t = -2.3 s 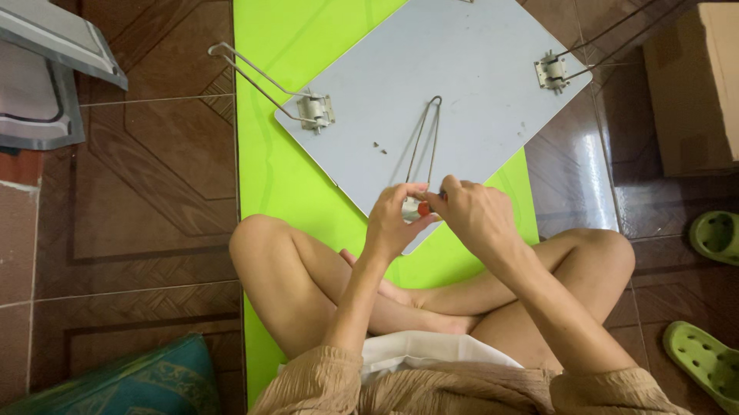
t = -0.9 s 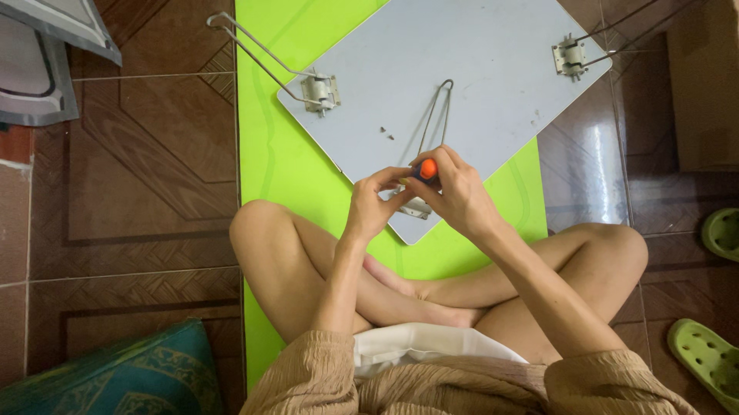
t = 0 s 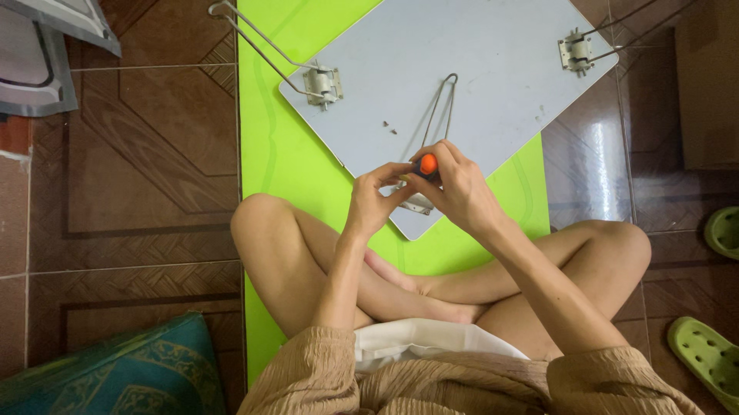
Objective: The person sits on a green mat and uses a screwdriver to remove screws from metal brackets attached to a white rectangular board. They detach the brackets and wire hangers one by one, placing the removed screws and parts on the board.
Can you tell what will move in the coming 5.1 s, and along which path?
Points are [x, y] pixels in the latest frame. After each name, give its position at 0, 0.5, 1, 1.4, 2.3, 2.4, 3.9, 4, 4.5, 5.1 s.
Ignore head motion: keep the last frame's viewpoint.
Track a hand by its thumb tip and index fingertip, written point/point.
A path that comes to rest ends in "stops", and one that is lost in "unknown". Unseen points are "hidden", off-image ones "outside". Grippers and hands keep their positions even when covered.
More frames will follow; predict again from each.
orange and blue screwdriver: [426, 167] [427, 168] [424, 195] [431, 192] [449, 171] [469, 158] [486, 156] [485, 157] [479, 182] [471, 182]
left hand: [416, 185]/[413, 167] [416, 185]/[414, 167] [417, 208]/[415, 189] [421, 207]/[418, 188] [417, 198]/[411, 169] [407, 204]/[396, 186] [385, 135]/[375, 131] [386, 129]/[377, 124] [428, 181]/[429, 162] [450, 198]/[452, 181]
right hand: [410, 178]/[422, 160] [410, 179]/[422, 161] [420, 213]/[408, 192] [417, 203]/[433, 178] [448, 173]/[459, 154] [472, 154]/[488, 135] [500, 148]/[515, 142] [501, 150]/[515, 144] [492, 170]/[503, 163] [457, 179]/[475, 172]

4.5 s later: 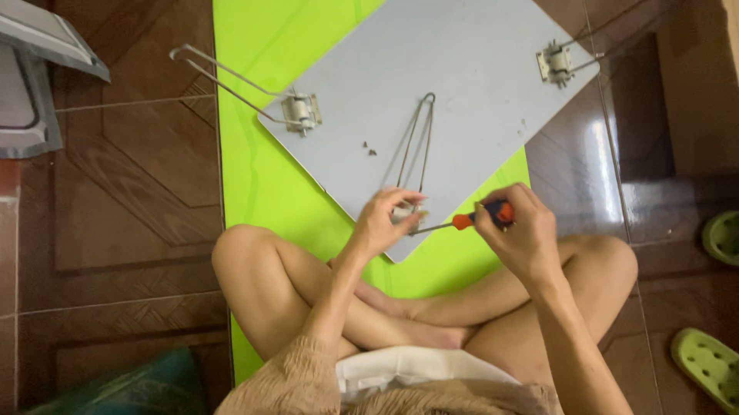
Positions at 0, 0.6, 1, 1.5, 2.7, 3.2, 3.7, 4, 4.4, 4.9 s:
orange and blue screwdriver: [469, 219] [460, 221] [456, 229] [454, 232] [431, 234] [461, 239] [447, 229] [454, 227] [452, 235] [459, 228]
left hand: [419, 215]/[419, 195] [441, 234]/[442, 216] [437, 239]/[439, 221] [434, 241]/[437, 222] [438, 235]/[428, 216] [450, 246]/[442, 235] [440, 239]/[442, 223] [450, 237]/[440, 224] [446, 243]/[450, 224] [444, 239]/[449, 223]
right hand: [481, 207]/[492, 200] [445, 218]/[463, 211] [444, 228]/[459, 219] [441, 230]/[457, 223] [418, 241]/[429, 227] [440, 237]/[472, 228] [459, 244]/[442, 230] [447, 231]/[476, 227] [452, 247]/[448, 222] [467, 239]/[451, 229]

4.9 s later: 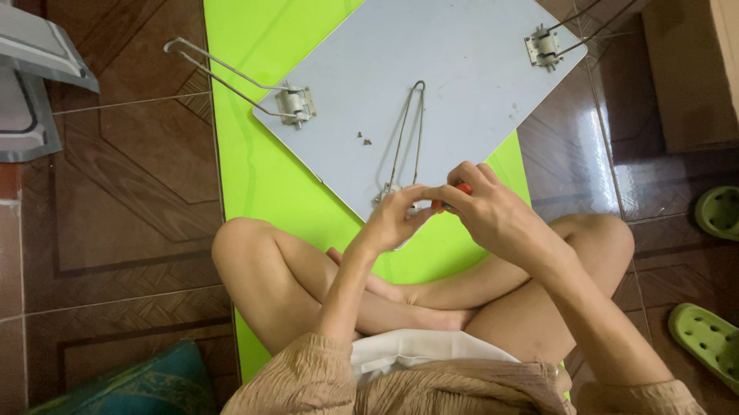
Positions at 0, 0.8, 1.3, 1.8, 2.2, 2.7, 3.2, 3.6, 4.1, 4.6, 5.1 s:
orange and blue screwdriver: [448, 198] [446, 200] [446, 200] [445, 201] [446, 207] [444, 206] [432, 204] [436, 207] [439, 211] [434, 208] [450, 191]
left hand: [435, 213]/[440, 197] [403, 229]/[407, 213] [406, 229]/[407, 214] [406, 229]/[407, 215] [407, 229]/[408, 216] [407, 227]/[408, 216] [409, 226]/[407, 215] [410, 224]/[408, 215] [408, 220]/[405, 216] [409, 223]/[405, 216] [408, 216]/[400, 202]
right hand: [456, 208]/[440, 199] [441, 200]/[452, 181] [459, 205]/[462, 185] [458, 209]/[450, 180] [448, 195]/[462, 179] [448, 199]/[453, 181] [437, 212]/[443, 189] [421, 214]/[425, 195] [440, 194]/[467, 186] [441, 216]/[433, 191] [461, 196]/[461, 168]

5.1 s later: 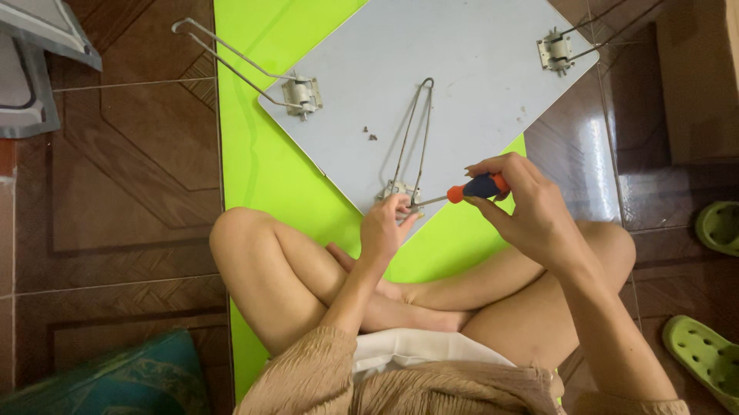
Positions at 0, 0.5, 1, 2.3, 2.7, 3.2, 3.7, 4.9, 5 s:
orange and blue screwdriver: [464, 191] [494, 153] [522, 177] hidden hidden hidden [493, 213] stops
metal hinge bracket: [402, 197] [402, 197] [402, 197] [402, 197] [409, 174] [409, 147] [388, 152] [384, 160] [383, 160]
V-shaped wire leg: [416, 130] [416, 130] [416, 130] [462, 143] [489, 167] [486, 173] [486, 181] [494, 178] [486, 181]
small dark screw: [406, 211] [376, 138] stops
left hand: [416, 215]/[408, 200] [378, 143]/[373, 133] [384, 140]/[367, 132] [418, 222]/[390, 171] [422, 217]/[377, 137] [380, 145]/[379, 124] [381, 127]/[385, 118] [360, 128]/[387, 128] [360, 125]/[384, 127]
right hand: [475, 197]/[478, 168] [508, 159]/[525, 132] [541, 187]/[550, 183] [431, 178]/[425, 147] [449, 143]/[444, 155] [452, 117]/[450, 150] [433, 129]/[440, 157] [428, 131]/[446, 168] [430, 137]/[443, 171]

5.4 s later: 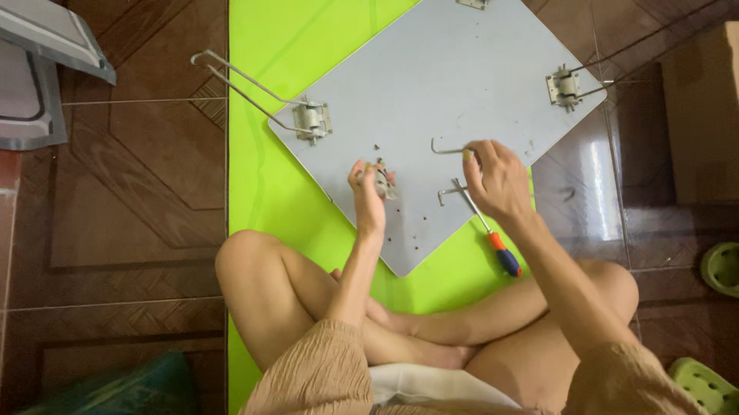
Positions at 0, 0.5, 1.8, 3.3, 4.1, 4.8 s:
orange and blue screwdriver: [494, 240] [494, 240] [508, 215] [516, 81] [459, 161] [397, 171]
white rectangular board: [436, 113] [436, 113] [442, 116] [413, 88] [420, 89] [420, 89]
metal hinge bracket: [382, 181] [404, 188] [484, 136] stops
V-shaped wire leg: [476, 168] [463, 109] [435, 67] stops
left hand: [369, 167]/[368, 162] [438, 193]/[394, 163] [262, 80]/[279, 95] [405, 205]/[385, 202] [400, 249]/[383, 204] [393, 181]/[398, 163]
right hand: [469, 157]/[471, 151] [429, 146]/[426, 114] [527, 188]/[509, 197] [504, 54]/[506, 69] [469, 173]/[459, 157] [406, 162]/[412, 160]

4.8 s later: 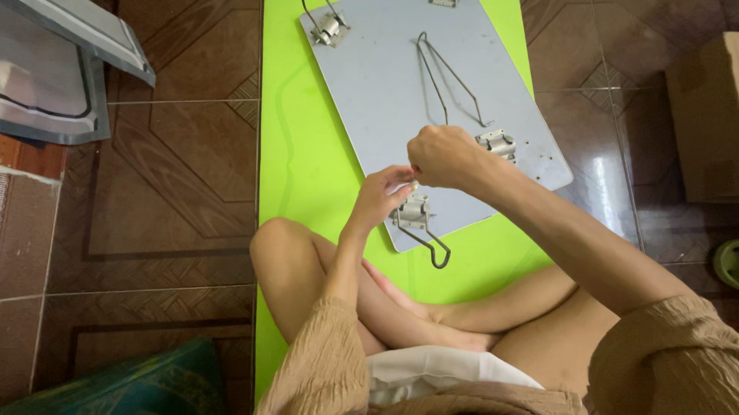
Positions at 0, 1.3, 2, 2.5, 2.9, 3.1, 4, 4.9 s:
orange and blue screwdriver: [416, 176] [418, 178] hidden hidden hidden hidden [408, 158] [421, 171]
left hand: [411, 187]/[415, 169] [415, 181]/[419, 169] [410, 180]/[408, 173] [408, 184]/[408, 171] [420, 168]/[407, 162] [421, 177]/[417, 150] [419, 177]/[421, 160] [419, 184]/[415, 168]
right hand: [424, 168]/[430, 167] [423, 172]/[426, 165] [391, 145]/[427, 157] [392, 169]/[412, 155] [395, 152]/[433, 168] [413, 159]/[416, 160] [423, 164]/[421, 162] [417, 185]/[425, 164]

